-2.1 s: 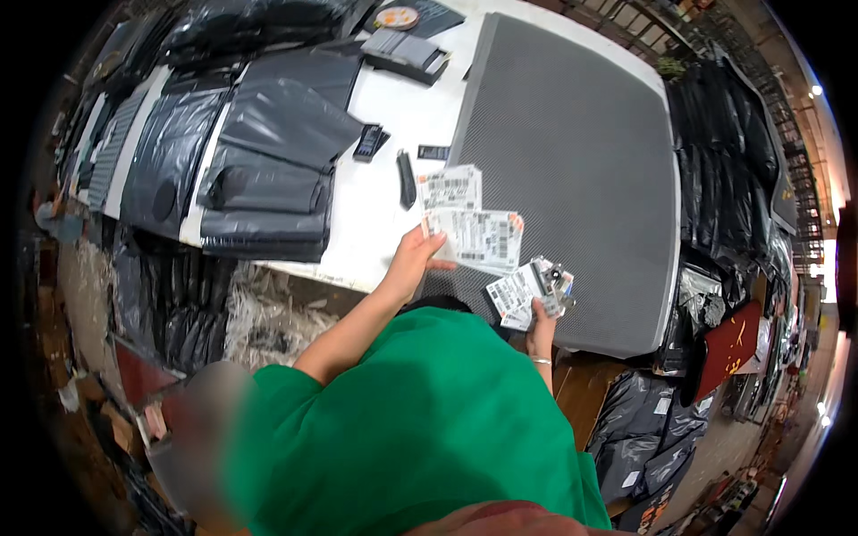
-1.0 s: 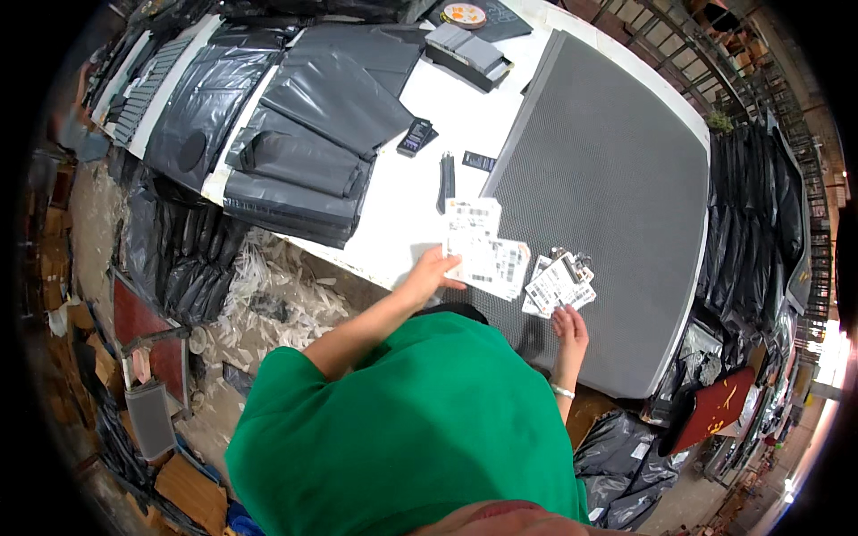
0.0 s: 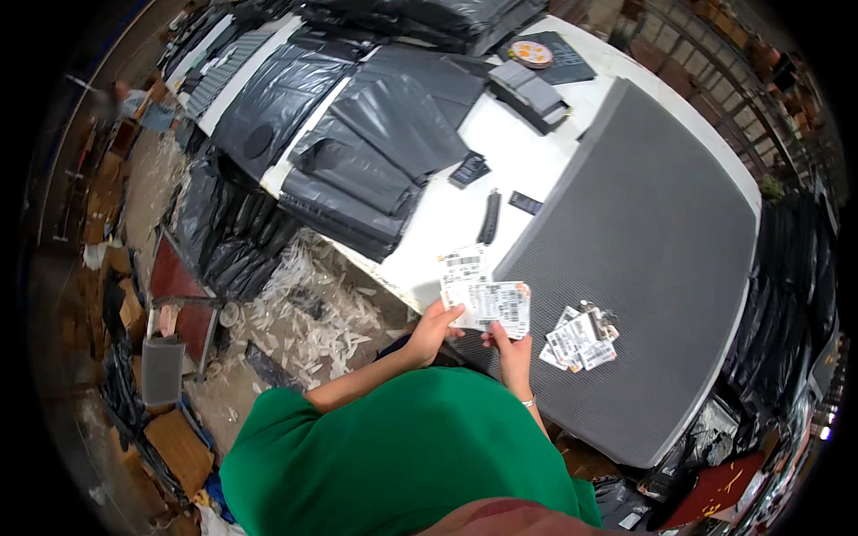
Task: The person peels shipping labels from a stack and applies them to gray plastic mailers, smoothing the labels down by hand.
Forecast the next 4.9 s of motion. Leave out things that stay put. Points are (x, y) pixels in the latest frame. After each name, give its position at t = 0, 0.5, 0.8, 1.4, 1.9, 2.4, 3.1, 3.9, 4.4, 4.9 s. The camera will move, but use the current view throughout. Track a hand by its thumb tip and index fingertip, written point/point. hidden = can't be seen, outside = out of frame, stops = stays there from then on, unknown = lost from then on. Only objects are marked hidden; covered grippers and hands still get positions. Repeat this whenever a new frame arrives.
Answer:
stack of shipping labels: (488, 306) (499, 279) (499, 314) (504, 317) (476, 236) (529, 355) (547, 320) (470, 272) (469, 262) (466, 266)
second stack of shipping labels: (463, 265) (487, 225) (511, 263) (521, 269) (462, 178) (556, 313) (555, 266) hidden hidden hidden
black utility knife: (491, 217) (491, 217) (491, 217) (491, 217) (491, 217) (491, 217) (491, 217) (467, 227) (462, 225) (455, 223)
small folded gray plastic bag: (351, 176) (351, 176) (350, 200) hidden hidden hidden hidden hidden hidden hidden
empty gray plastic bag: (395, 123) (395, 123) (395, 123) (420, 131) (419, 166) (351, 166) hidden hidden hidden hidden
left hand: (461, 306)/(466, 298) (395, 175)/(400, 159) (326, 196)/(336, 188) (420, 156)/(434, 131) (409, 168)/(450, 144) (357, 186)/(366, 175) (368, 205)/(373, 196) (457, 235)/(460, 222) (453, 235)/(461, 219) (458, 259)/(461, 236)
right hand: (494, 325)/(492, 320) (474, 281)/(484, 278) (478, 314)/(485, 314) (483, 315)/(491, 316) (456, 242)/(463, 241) (510, 348)/(518, 349) (521, 318)/(530, 316) (457, 279)/(461, 278) (464, 294)/(466, 294) (442, 290)/(446, 276)

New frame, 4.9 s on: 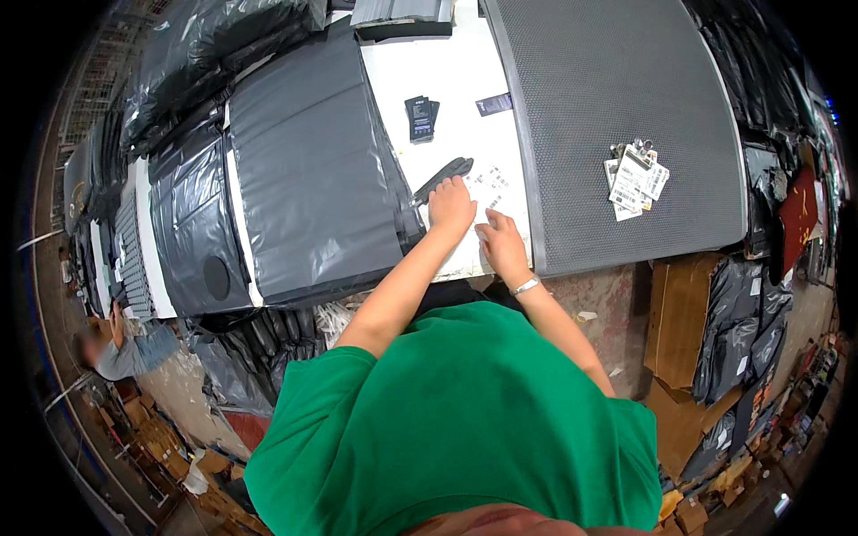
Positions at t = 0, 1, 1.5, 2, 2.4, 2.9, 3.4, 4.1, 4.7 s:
stack of shipping labels: (485, 204) (383, 281) (316, 212) (256, 202) (271, 179) (213, 62) (238, 128) (216, 266) (193, 177)
black utility knife: (444, 178) (450, 190) (469, 192) stops
filled gray plastic mailer: outside outside outside outside outside outside (265, 48) (301, 159) hidden
filled gray plastic mailer: hidden hidden hidden hidden hidden hidden hidden outside (311, 158)
left hand: (473, 204)/(458, 183) (389, 300)/(381, 286) (315, 237)/(306, 220) (238, 233)/(257, 223) (262, 209)/(278, 201) (200, 87)/(202, 79) (215, 149)/(222, 144) (213, 279)/(221, 276) (202, 196)/(217, 184)
right hand: (488, 242)/(481, 228) (477, 192)/(466, 177) (333, 235)/(341, 231) (274, 213)/(281, 221) (275, 198)/(284, 199) (331, 13)/outside (359, 94)/(369, 99) (316, 11)/(313, 28) (196, 209)/(200, 201)

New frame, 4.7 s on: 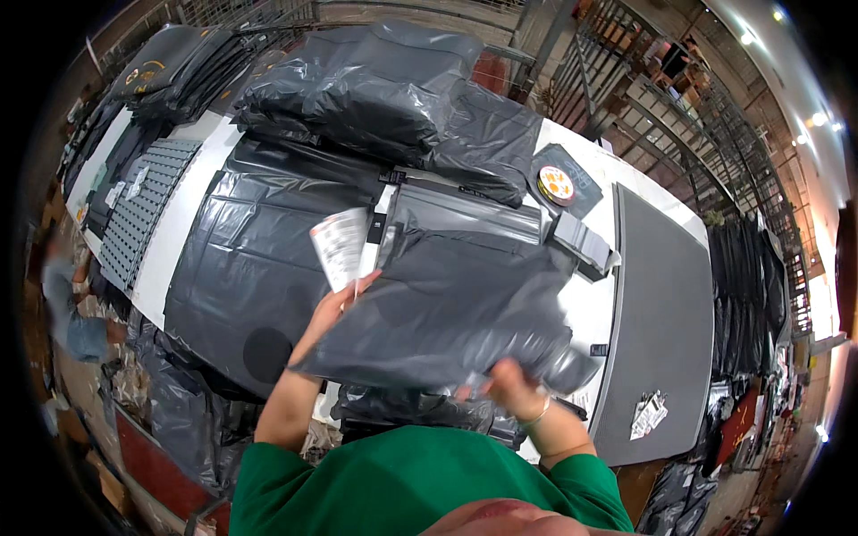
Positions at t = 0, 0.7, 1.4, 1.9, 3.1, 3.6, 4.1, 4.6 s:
stack of shipping labels: (341, 247) (394, 288) (437, 330) (310, 258) (294, 339) (435, 302) (379, 311) (244, 325)
filled gray plastic mailer: (485, 141) (485, 141) (491, 137) (528, 185) (440, 311) (442, 310) (442, 310) hidden
filled gray plastic mailer: (391, 80) (391, 80) (391, 80) (391, 80) (391, 80) (391, 80) (364, 85) (436, 374)
left hand: (351, 284)/(369, 282) (383, 313)/(385, 312) (408, 333)/(418, 319) (334, 275)/(341, 264) (307, 358)/(319, 355) (406, 323)/(401, 321) (374, 326)/(383, 319) (270, 356)/(294, 341)
right hand: (485, 367)/(473, 353) (509, 335)/(523, 327) (514, 199)/(516, 209) (550, 147)/(551, 166) (507, 345)/(538, 314) (453, 229)/(459, 212) (435, 112)/(442, 123) (539, 444)/(563, 443)

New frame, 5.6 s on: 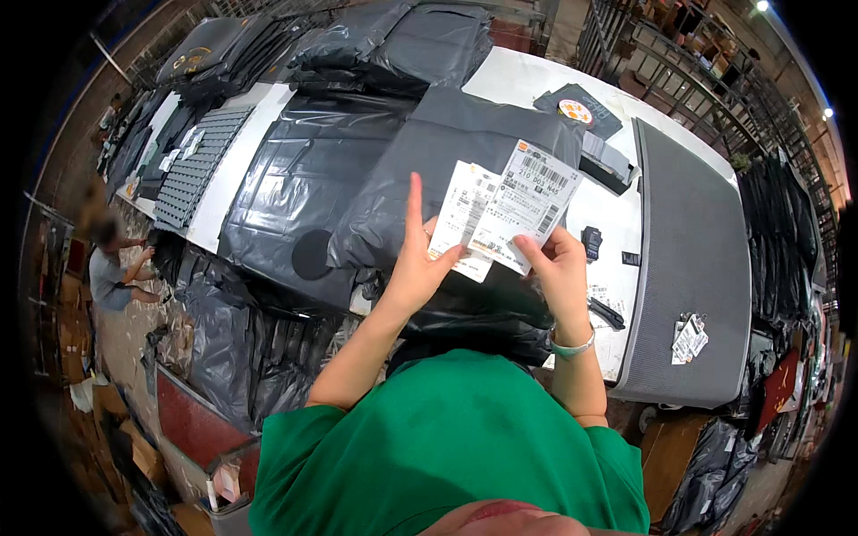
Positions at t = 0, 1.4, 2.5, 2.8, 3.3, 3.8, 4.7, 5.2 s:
stack of shipping labels: (468, 218) (413, 264) (419, 170) (478, 122) (564, 77) (502, 200) (464, 276) (457, 292)
filled gray plastic mailer: (449, 188) (449, 188) (476, 199) (505, 176) (715, 24) hidden hidden hidden
white shipping label: (527, 205) (397, 202) (509, 217) (548, 214) hidden hidden hidden hidden
white shipping label: hidden hidden hidden hidden hidden (530, 207) (502, 215) (453, 252)
left hand: (463, 246)/(453, 199) (419, 257)/(415, 257) (407, 181)/(408, 176) (459, 128)/(462, 116) (556, 92)/(556, 86) (500, 222)/(499, 208) (463, 262)/(466, 258) (459, 266)/(459, 265)
right hand: (519, 239)/(519, 234) (435, 250)/(430, 234) (534, 281)/(557, 258) (545, 286)/(569, 261) (748, 62)/(761, 74) (528, 225)/(530, 219) (520, 230)/(525, 213) (485, 248)/(481, 245)

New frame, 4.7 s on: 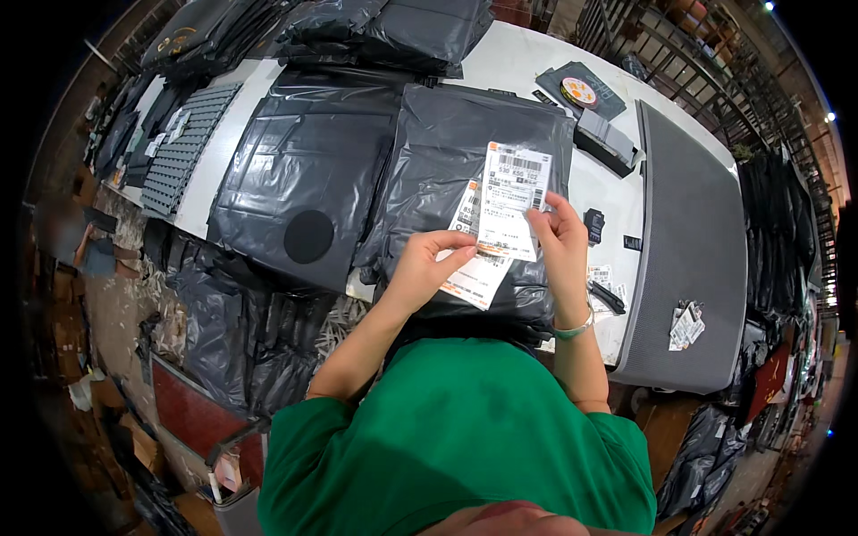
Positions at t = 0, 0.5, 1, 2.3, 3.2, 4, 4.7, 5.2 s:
stack of shipping labels: (472, 265) (464, 282) (271, 294) (542, 105) (476, 266) (416, 288) (281, 373) (412, 185)
filled gray plastic mailer: (472, 208) (472, 208) (472, 208) (710, 31) hidden hidden hidden hidden
white shipping label: (512, 201) (460, 240) (503, 249) hidden hidden hidden hidden hidden
white shipping label: hidden hidden hidden hidden (536, 226) (434, 222) (483, 146) (493, 153)
left hand: (471, 251)/(474, 245) (467, 255)/(466, 253) (268, 292)/(251, 276) (541, 117)/(544, 109) (479, 272)/(482, 264) (425, 267)/(424, 268) (272, 349)/(264, 353) (407, 182)/(410, 180)
right hand: (531, 217)/(535, 199) (494, 235)/(490, 232) (501, 281)/(500, 263) (682, 67)/(677, 61) (538, 248)/(535, 246) (483, 238)/(477, 238) (503, 162)/(506, 156) (525, 233)/(541, 222)

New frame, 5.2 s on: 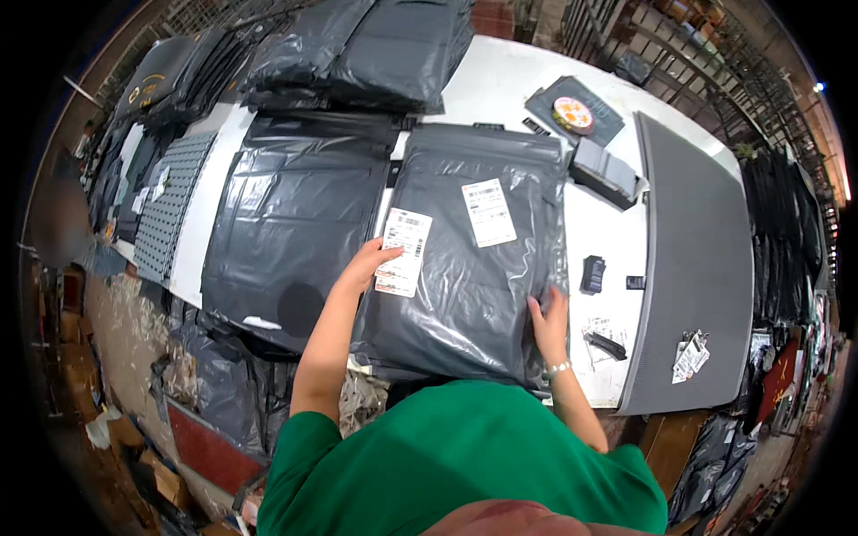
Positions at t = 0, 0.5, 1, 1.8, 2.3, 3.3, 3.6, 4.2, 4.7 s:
stack of shipping labels: (402, 252) (548, 272) (744, 61) (482, 300) (446, 358) (439, 374) (438, 372) (296, 384) (435, 273)
filled gray plastic mailer: (466, 261) (540, 242) (779, 96) hidden hidden hidden hidden hidden hidden
white shipping label: (488, 212) (593, 245) (813, 122) hidden hidden hidden hidden hidden hidden
white shipping label: hidden hidden hidden (538, 277) (493, 294) (426, 332) (433, 313) (469, 313) (477, 317)
left hand: (397, 251)/(400, 245) (537, 265)/(538, 245) (731, 87)/(732, 79) (480, 297)/(456, 249) (447, 347)/(449, 338) (439, 358)/(440, 347) (439, 353)/(441, 349) (290, 384)/(265, 371) (430, 268)/(426, 263)
right hand: (523, 299)/(541, 283) (524, 315)/(527, 300) (772, 118)/(773, 117) (542, 296)/(534, 291) (500, 311)/(505, 292) (451, 345)/(451, 341) (453, 346)/(455, 341) (463, 325)/(461, 312) (509, 349)/(521, 342)

